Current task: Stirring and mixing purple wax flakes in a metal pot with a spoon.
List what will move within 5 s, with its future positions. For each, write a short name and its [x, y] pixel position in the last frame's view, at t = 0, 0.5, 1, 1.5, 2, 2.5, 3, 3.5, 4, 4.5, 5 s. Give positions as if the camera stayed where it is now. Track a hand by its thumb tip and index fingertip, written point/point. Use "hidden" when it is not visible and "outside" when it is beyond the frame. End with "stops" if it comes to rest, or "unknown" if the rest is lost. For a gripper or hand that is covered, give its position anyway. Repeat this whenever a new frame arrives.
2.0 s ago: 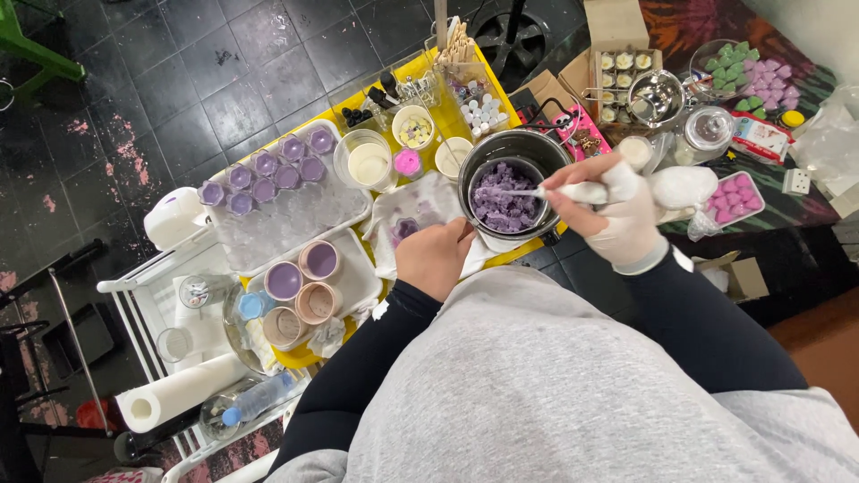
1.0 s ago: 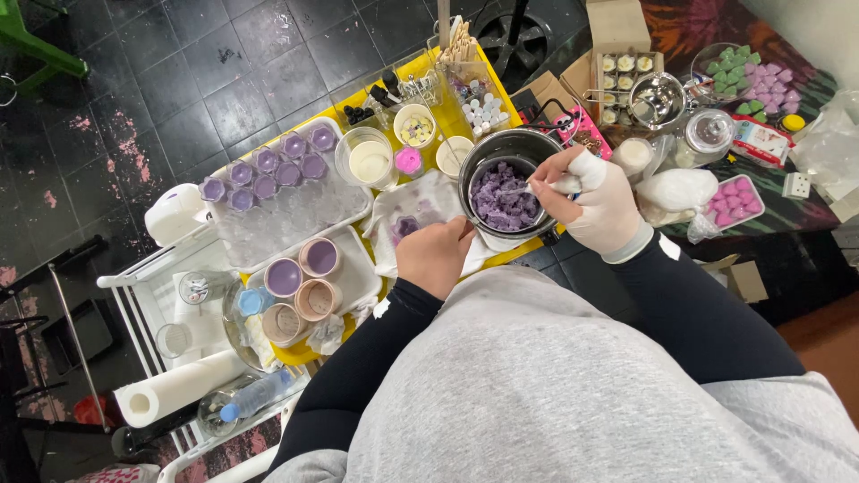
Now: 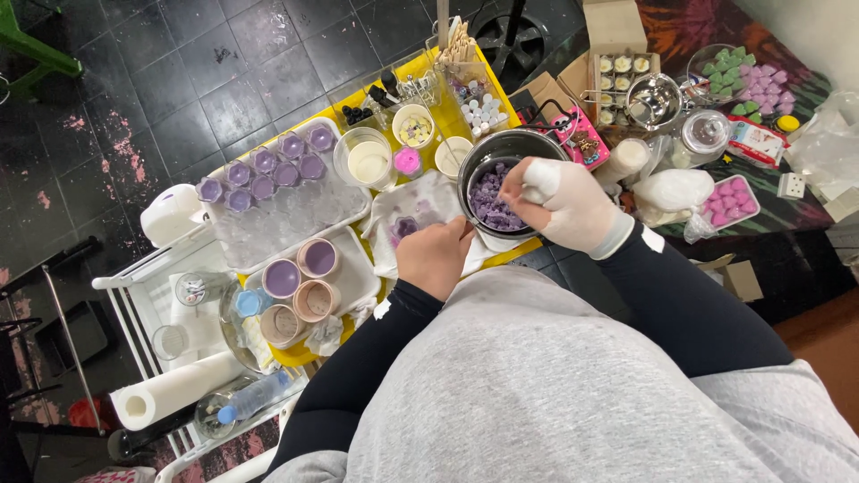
metal spoon with white handle: [511, 196] [547, 165] [525, 189] [513, 199] [549, 170] [522, 194] [534, 185] [551, 185] [573, 179] [563, 192] [545, 215]
right hand: [508, 202]/[509, 195] [557, 156]/[575, 146] [525, 187]/[535, 181] [504, 209]/[506, 199] [560, 163]/[577, 154] [515, 203]/[517, 193] [529, 191]/[534, 173] [561, 186]/[592, 167] [619, 154]/[619, 151] [585, 178]/[597, 170] [542, 217]/[555, 212]

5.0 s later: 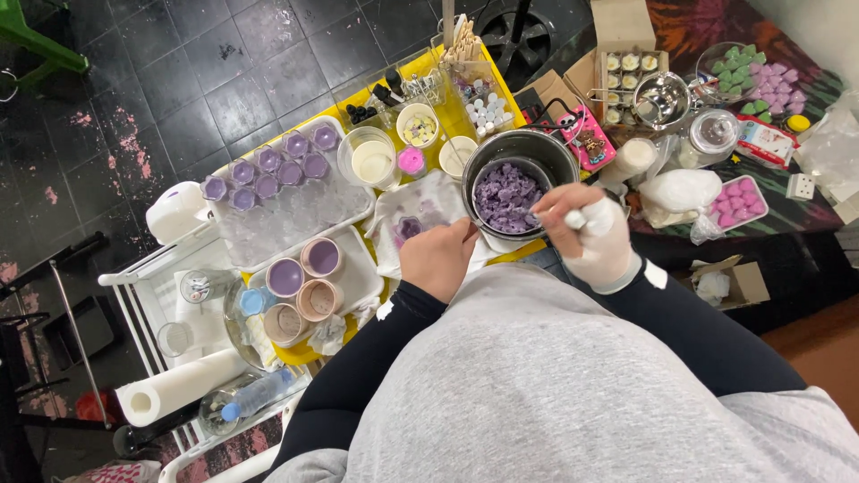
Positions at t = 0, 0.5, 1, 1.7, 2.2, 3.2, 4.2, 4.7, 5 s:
metal spoon with white handle: [548, 215] [520, 241] [564, 186] [555, 172] [520, 200] [519, 197] [524, 203] [522, 204] [517, 205]
right hand: [545, 217]/[558, 211] [511, 253]/[525, 246] [589, 178]/[598, 171] [570, 158]/[577, 155] [522, 200]/[532, 190] [520, 195]/[528, 188] [517, 220]/[530, 212] [519, 212]/[531, 209] [507, 217]/[516, 211]

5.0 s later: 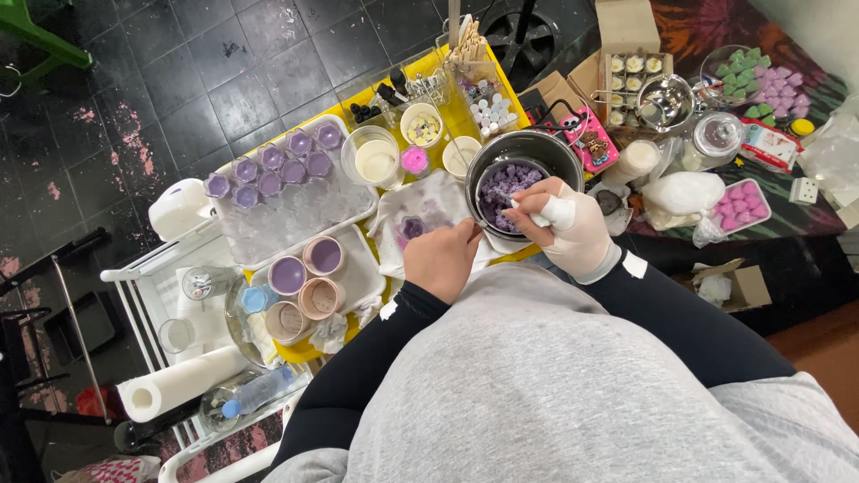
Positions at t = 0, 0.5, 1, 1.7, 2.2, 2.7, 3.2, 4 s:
metal spoon with white handle: [521, 205] [523, 216] [542, 187] [506, 205] [530, 195] [568, 184] [528, 200] [548, 203]
right hand: [510, 217]/[520, 211] [529, 231]/[536, 220] [549, 195]/[555, 192] [497, 224]/[508, 214] [520, 193]/[529, 190] [576, 193]/[585, 185] [518, 211]/[529, 205] [540, 216]/[555, 210]

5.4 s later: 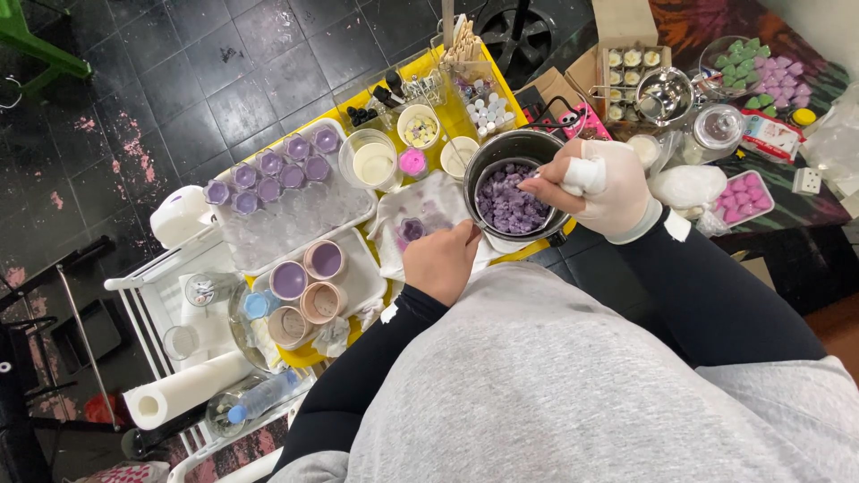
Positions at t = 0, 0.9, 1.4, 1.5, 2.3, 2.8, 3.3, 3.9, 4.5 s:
metal spoon with white handle: [540, 176] [538, 150] [524, 156] [521, 160] [540, 181] [542, 145] [530, 161] [550, 175] [531, 200]
right hand: [524, 189]/[548, 186] [526, 113]/[537, 127] [504, 120]/[518, 139] [499, 133]/[512, 147] [523, 204]/[545, 193] [526, 108]/[539, 120] [519, 127]/[527, 141] [549, 181]/[566, 178] [519, 226]/[537, 215]

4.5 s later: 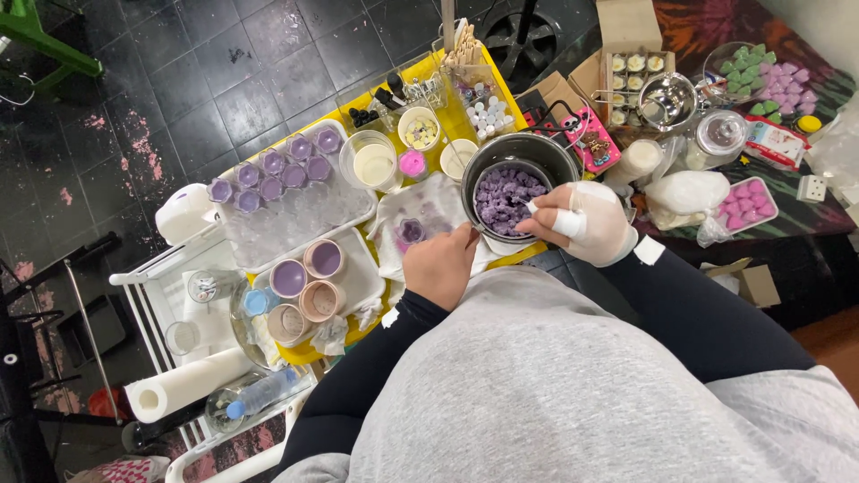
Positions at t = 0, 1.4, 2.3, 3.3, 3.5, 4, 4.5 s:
metal spoon with white handle: [534, 207] [538, 224] [564, 192] [546, 143] [549, 155] [554, 172] [553, 195]
right hand: [522, 232]/[540, 221] [531, 237]/[544, 234] [555, 212]/[579, 195] [521, 139]/[541, 129] [536, 124]/[552, 123] [555, 137]/[568, 140] [552, 204]/[568, 195]

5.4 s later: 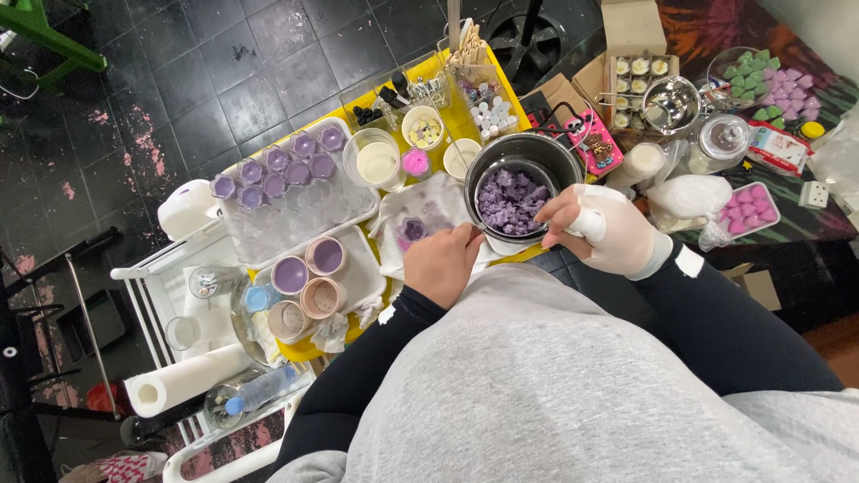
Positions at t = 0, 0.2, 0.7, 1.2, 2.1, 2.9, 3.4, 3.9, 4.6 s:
metal spoon with white handle: [553, 223] [562, 203] [504, 228] [524, 221] [542, 187] [548, 160] [561, 202] [553, 226] [560, 228]
right hand: [547, 234]/[558, 229] [565, 212]/[578, 211] [503, 234]/[500, 222] [530, 224]/[525, 217] [546, 203]/[555, 191] [549, 133]/[561, 131] [567, 219]/[581, 214] [558, 234]/[564, 232] [573, 234]/[574, 235]

